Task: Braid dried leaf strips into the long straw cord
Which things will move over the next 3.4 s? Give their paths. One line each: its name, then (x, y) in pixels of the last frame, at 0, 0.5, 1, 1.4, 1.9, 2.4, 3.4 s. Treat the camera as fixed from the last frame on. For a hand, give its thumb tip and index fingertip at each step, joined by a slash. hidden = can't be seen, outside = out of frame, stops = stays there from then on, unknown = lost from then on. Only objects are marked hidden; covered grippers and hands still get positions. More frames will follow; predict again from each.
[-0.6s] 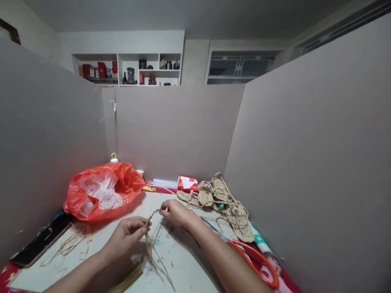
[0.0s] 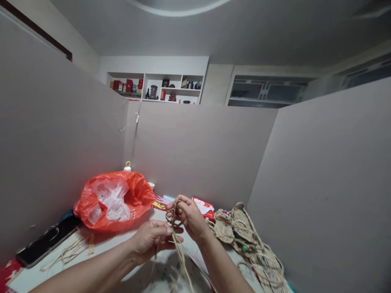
braided straw cord with loose leaf ends: (172, 213) (169, 218) (166, 210) (168, 209) (169, 208) (171, 214) (173, 228)
left hand: (175, 231)/(175, 235) (169, 223)/(171, 224) (166, 218)/(166, 223) (164, 224)/(168, 228) (163, 227)/(168, 230) (165, 233)/(166, 238) unknown
right hand: (174, 203)/(174, 206) (175, 213)/(173, 214) (179, 207)/(178, 216) (180, 204)/(177, 204) (169, 212)/(170, 205) (168, 212)/(168, 213) (176, 208)/(179, 216)

